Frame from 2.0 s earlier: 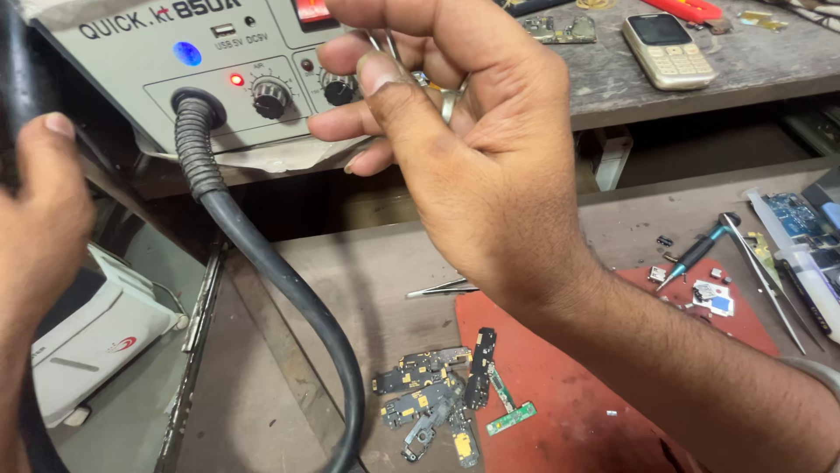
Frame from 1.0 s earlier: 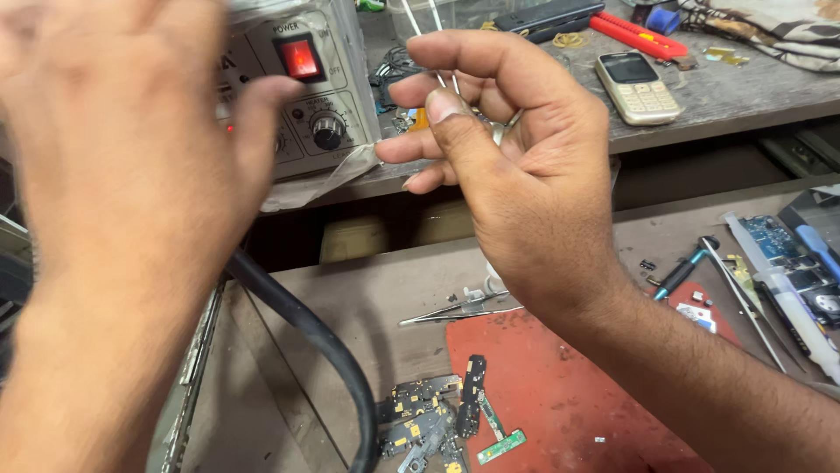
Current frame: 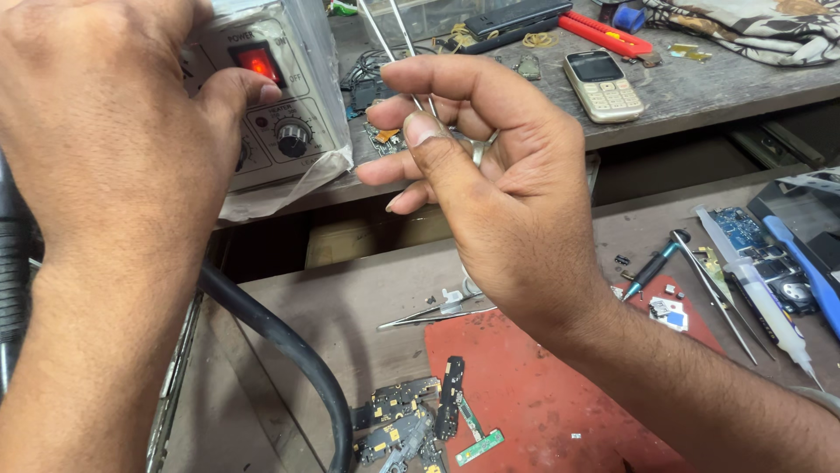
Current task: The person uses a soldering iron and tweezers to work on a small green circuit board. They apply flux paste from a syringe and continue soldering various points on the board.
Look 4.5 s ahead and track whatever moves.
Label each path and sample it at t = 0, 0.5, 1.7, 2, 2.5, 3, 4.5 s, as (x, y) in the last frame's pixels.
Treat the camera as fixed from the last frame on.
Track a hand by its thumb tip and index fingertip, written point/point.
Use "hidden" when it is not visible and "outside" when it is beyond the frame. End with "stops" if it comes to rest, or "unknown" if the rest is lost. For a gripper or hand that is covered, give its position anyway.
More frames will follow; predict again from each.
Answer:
long metal tweezers: (406, 60) (402, 65) (564, 152) (675, 188) (747, 210) (811, 204) outside
left hand: (234, 95)/(191, 52) (236, 88)/(199, 62) (579, 177)/(610, 191) (660, 229)/(678, 207) (717, 254)/(737, 245) (776, 247)/(801, 238) outside
right hand: (416, 120)/(392, 69) (415, 125)/(390, 75) (729, 258)/(732, 237) outside outside outside outside

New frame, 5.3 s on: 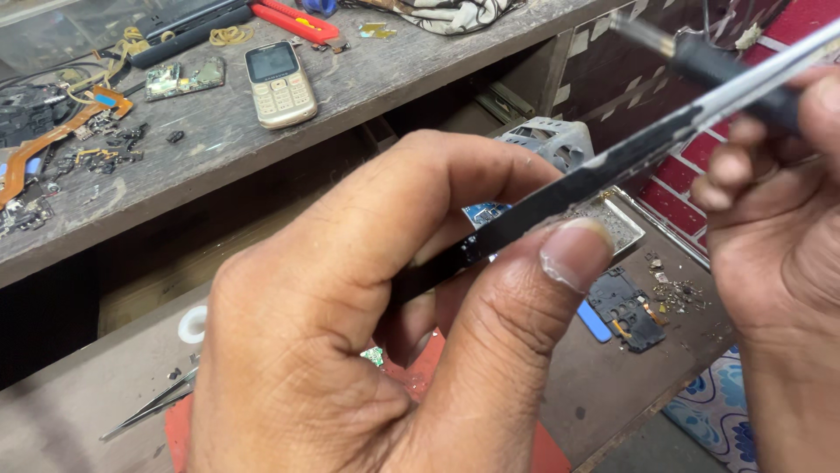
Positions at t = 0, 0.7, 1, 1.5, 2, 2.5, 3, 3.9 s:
long metal tweezers: (610, 164) (489, 173) (452, 140) (532, 125) (519, 135) stops
blue-handled soldering iron: (768, 97) (747, 160) (738, 177) (729, 189) (666, 209) (662, 207) (654, 213) (661, 194)
left hand: (586, 229)/(558, 197) (488, 194)/(487, 177) (444, 172)/(459, 166) (538, 139)/(530, 120) (533, 153)/(521, 131) stops
right hand: (821, 109)/(784, 126) (766, 138)/(743, 151) (734, 185)/(715, 171) (693, 195)/(681, 169) (608, 220)/(607, 189) (600, 208)/(602, 183) (597, 220)/(600, 190) (603, 210)/(597, 190)

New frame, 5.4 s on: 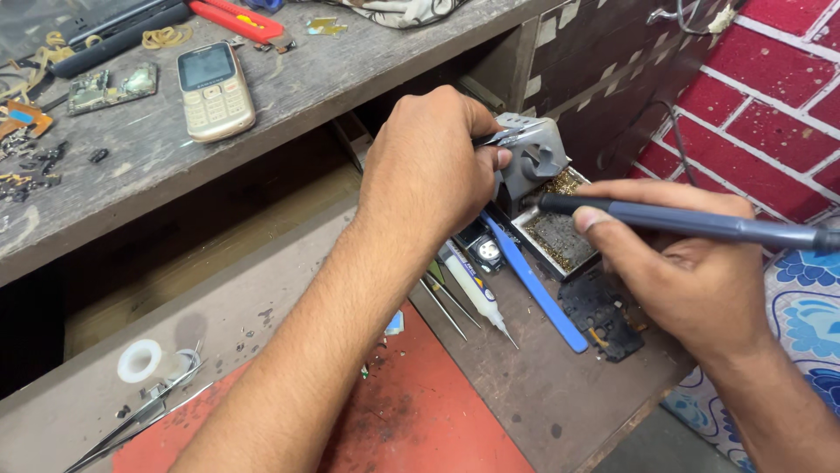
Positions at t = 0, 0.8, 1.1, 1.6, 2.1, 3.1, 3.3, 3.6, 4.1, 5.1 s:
long metal tweezers: (491, 138) (483, 142) (488, 139) (484, 142) (485, 138) (327, 150) (256, 204) (130, 305) (212, 242) (270, 267)
blue-handled soldering iron: (643, 215) (643, 225) (638, 220) (642, 221) (645, 217) (677, 226) (623, 233) (543, 247) (543, 237) (544, 250)
white solder wire spool: (150, 363) (150, 363) (150, 363) (150, 363) (150, 363) hidden hidden hidden (235, 269) (341, 267)
left hand: (507, 154)/(498, 132) (504, 156)/(497, 131) (503, 154)/(497, 129) (501, 156)/(496, 132) (502, 155)/(498, 129) (354, 159)/(346, 127) (265, 223)/(264, 211) (170, 339)/(130, 282) (234, 283)/(224, 252) (321, 280)/(322, 240)
right hand: (585, 217)/(580, 191) (576, 225)/(580, 201) (576, 219)/(580, 196) (584, 211)/(587, 186) (586, 207)/(589, 183) (694, 206)/(668, 255) (627, 222)/(581, 202) (528, 229)/(485, 229) (526, 240)/(492, 219) (528, 252)/(502, 241)

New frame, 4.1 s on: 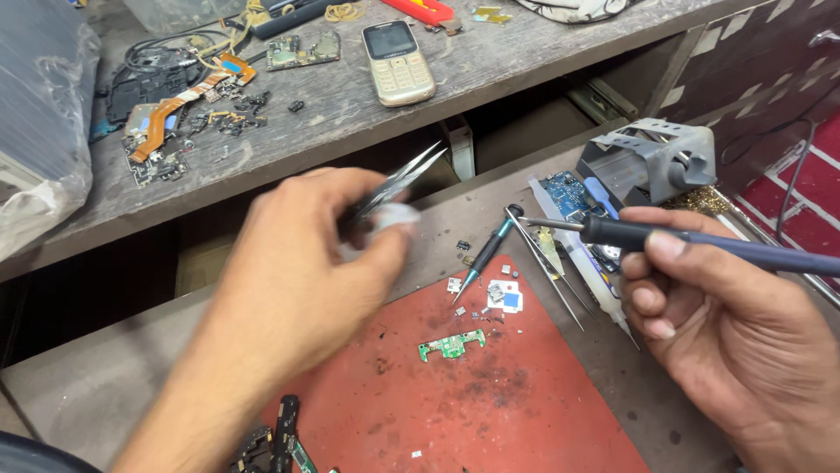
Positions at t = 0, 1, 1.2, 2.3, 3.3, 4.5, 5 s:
long metal tweezers: (383, 194) (447, 221) (447, 220) (344, 222) (326, 375) (364, 317) (366, 317)
blue-handled soldering iron: (696, 244) (696, 257) (696, 256) (680, 262) (635, 307) (609, 331) (601, 345)
white solder wire spool: (391, 223) (493, 236) (493, 236) (377, 254) stops
left hand: (398, 233)/(386, 207) (495, 240)/(495, 206) (494, 236)/(499, 202) (385, 265)/(347, 187) (343, 380)/(349, 340) (388, 343)/(399, 321) (400, 343)/(396, 334)
right hand: (676, 245)/(634, 219) (677, 256)/(647, 242) (673, 256)/(646, 241) (654, 270)/(628, 241) (610, 315)/(588, 285) (572, 341)/(552, 313) (559, 354)/(545, 329)

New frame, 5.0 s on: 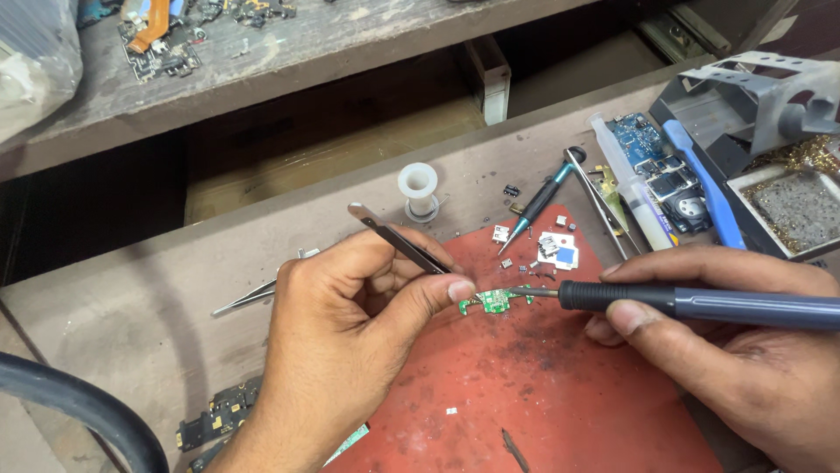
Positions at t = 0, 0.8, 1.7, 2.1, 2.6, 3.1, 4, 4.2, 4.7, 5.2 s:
blue-handled soldering iron: (685, 304) (665, 336) (661, 331) (664, 331) (662, 329) (662, 333) stops
right hand: (630, 311)/(612, 282) (602, 347)/(593, 307) (595, 337)/(586, 300) (601, 337)/(590, 298) (598, 338)/(591, 299) (595, 340)/(592, 299) (598, 337)/(592, 298) (597, 338)/(591, 299) (599, 337)/(593, 299) (603, 339)/(601, 300)

